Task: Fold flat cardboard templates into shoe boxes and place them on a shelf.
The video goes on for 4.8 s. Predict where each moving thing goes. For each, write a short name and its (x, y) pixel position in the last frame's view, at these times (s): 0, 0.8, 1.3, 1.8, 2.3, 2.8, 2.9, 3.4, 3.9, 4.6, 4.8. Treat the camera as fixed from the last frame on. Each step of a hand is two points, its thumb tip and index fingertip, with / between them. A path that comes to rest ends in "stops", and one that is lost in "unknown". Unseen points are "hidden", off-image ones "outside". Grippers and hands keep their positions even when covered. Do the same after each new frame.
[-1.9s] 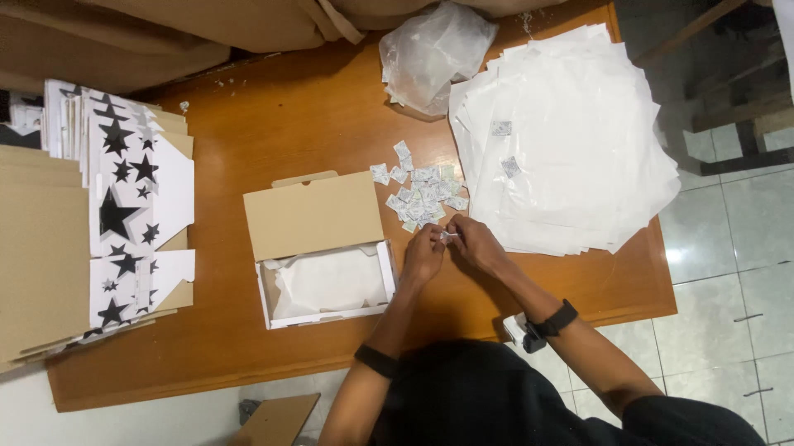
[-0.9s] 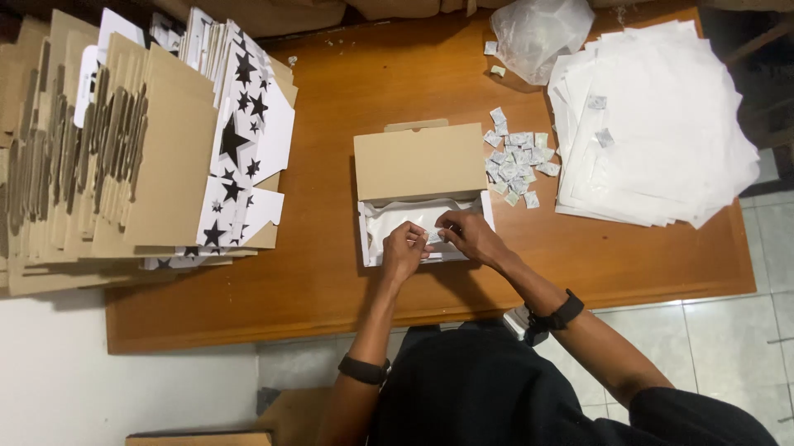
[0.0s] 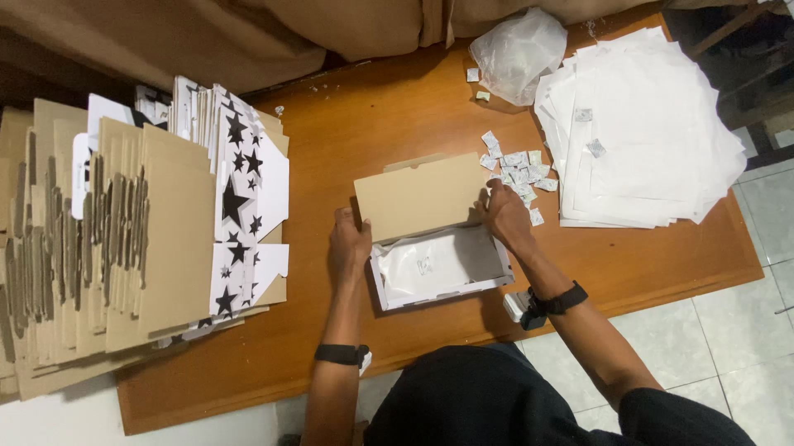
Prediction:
star-patterned shoe box: (432, 235) (430, 245) (434, 261) stops
left hand: (366, 218)/(351, 212) (336, 230)/(352, 232) (362, 281)/(358, 268) (374, 302)/(366, 291) (413, 306)/(419, 292) (416, 309)/(420, 293) (414, 303)/(419, 291) (414, 304)/(419, 297) (417, 310)/(422, 299) stops
right hand: (478, 201)/(491, 187) (507, 190)/(495, 196) (511, 240)/(502, 235) (451, 308)/(447, 289) (447, 302)/(440, 289) (460, 301)/(442, 290) (461, 303)/(442, 292) (450, 305)/(442, 298) (457, 304)/(443, 296) (451, 309)/(441, 299) (450, 310)/(441, 299)

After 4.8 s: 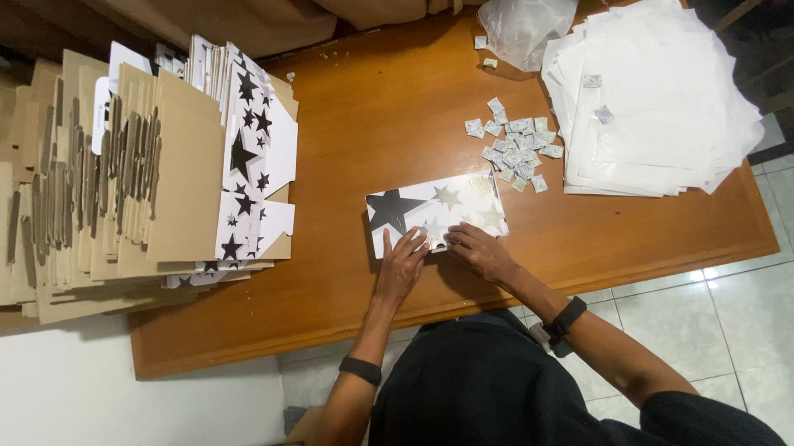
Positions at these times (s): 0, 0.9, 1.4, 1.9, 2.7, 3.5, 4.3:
left hand: (420, 260)/(429, 248) (431, 256)/(433, 247) (435, 256)/(435, 252) (423, 262)/(427, 247) (432, 256)/(431, 250) (404, 259)/(406, 250) (407, 258)/(405, 248)
right hand: (458, 254)/(449, 244) (463, 259)/(446, 248) (459, 259)/(445, 247) (465, 261)/(444, 249) (459, 264)/(447, 249) (439, 253)/(423, 239) (439, 258)/(426, 245)

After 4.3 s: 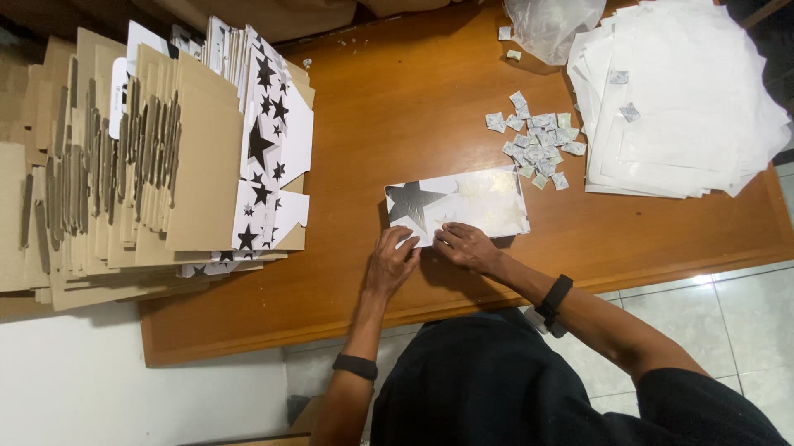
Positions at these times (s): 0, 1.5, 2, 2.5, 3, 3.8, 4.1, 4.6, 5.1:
star-patterned shoe box: (455, 207) (453, 204) (453, 206) (453, 206) (453, 207) (453, 201) (453, 201) (449, 209) (401, 352)
left hand: (417, 251)/(415, 241) (446, 250)/(443, 228) (446, 252)/(445, 228) (449, 256)/(445, 230) (449, 247)/(446, 231) (484, 250)/(471, 241) (511, 247)/(469, 236) (494, 249)/(446, 250) (468, 403)/(425, 416)
right hand: (449, 252)/(436, 238) (475, 254)/(461, 242) (475, 257)/(459, 243) (473, 245)/(459, 230) (475, 244)/(461, 223) (537, 182)/(533, 152) (525, 182)/(507, 142) (514, 210)/(497, 187) (471, 327)/(445, 308)

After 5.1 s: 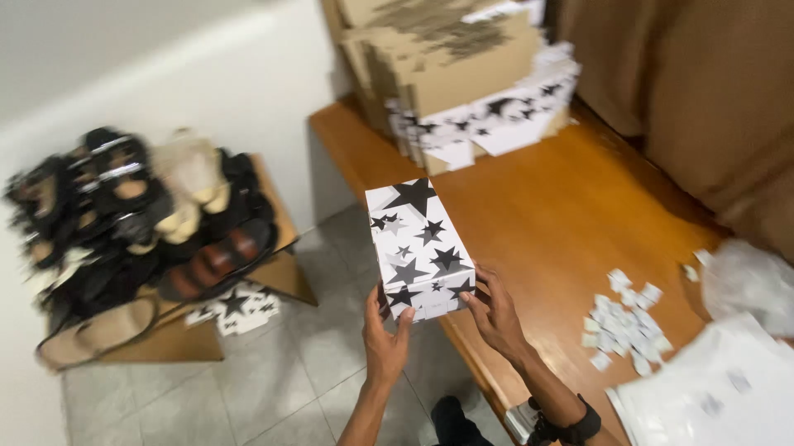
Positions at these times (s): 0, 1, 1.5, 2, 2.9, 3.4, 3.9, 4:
star-patterned shoe box: (419, 248) outside outside outside outside outside outside outside
left hand: (411, 307)/(383, 282) outside outside outside outside outside outside outside
right hand: (464, 293)/(468, 266) outside outside outside outside outside outside outside

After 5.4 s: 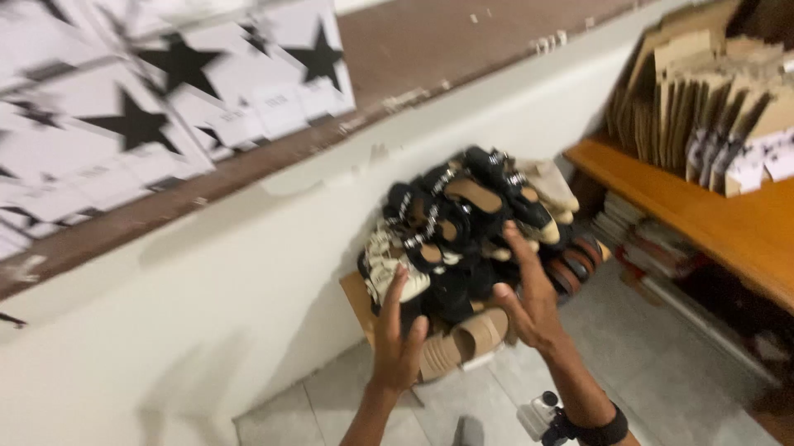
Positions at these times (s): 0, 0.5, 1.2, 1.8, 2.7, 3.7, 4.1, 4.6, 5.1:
star-patterned cardboard box template: (767, 142) (767, 142) (767, 142) (767, 142) (767, 142) (766, 134) outside outside outside
left hand: (422, 316)/(402, 270) (605, 386)/(606, 334) outside/(773, 289) outside/(769, 190) (740, 158)/(709, 147) (739, 153)/(729, 152) (755, 158)/(737, 175) outside/(789, 178) outside
right hand: (498, 282)/(512, 232) (725, 403)/(752, 363) outside outside (783, 154)/(790, 138) (759, 156)/(762, 151) outside outside outside

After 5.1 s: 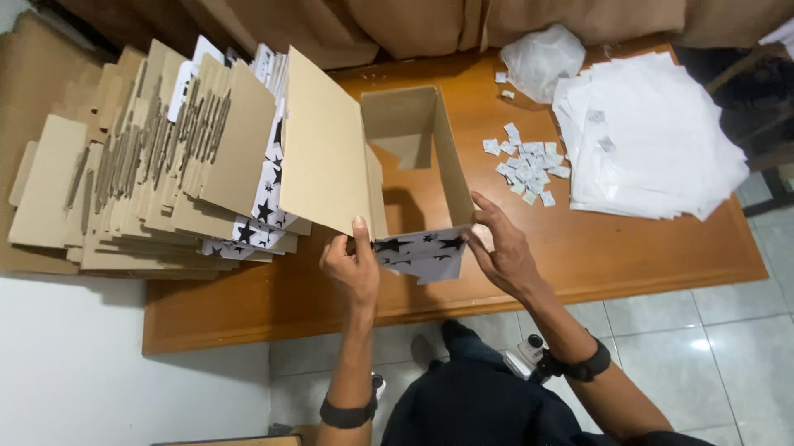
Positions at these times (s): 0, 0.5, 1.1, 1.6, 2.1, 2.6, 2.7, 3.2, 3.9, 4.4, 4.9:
star-patterned cardboard box template: (391, 180) (411, 192) (503, 216) (482, 201) (460, 235) (469, 238) (471, 239) stops
left hand: (359, 220)/(362, 239) (367, 250)/(378, 268) (383, 249)/(389, 270) (445, 207)/(423, 195) (407, 261)/(396, 254) (432, 260)/(416, 228) (438, 259)/(424, 223) (449, 258)/(443, 215) (441, 260)/(439, 217) (458, 267)/(464, 219) (469, 279)/(475, 230)
right hand: (465, 233)/(475, 217) (515, 241)/(514, 238) (526, 218)/(517, 215) (529, 202)/(525, 195) (503, 212)/(499, 211) (507, 216)/(510, 205) (506, 218)/(513, 201) (503, 219)/(523, 192) (494, 199)/(494, 159) (502, 211)/(510, 186) (488, 209)/(493, 174)

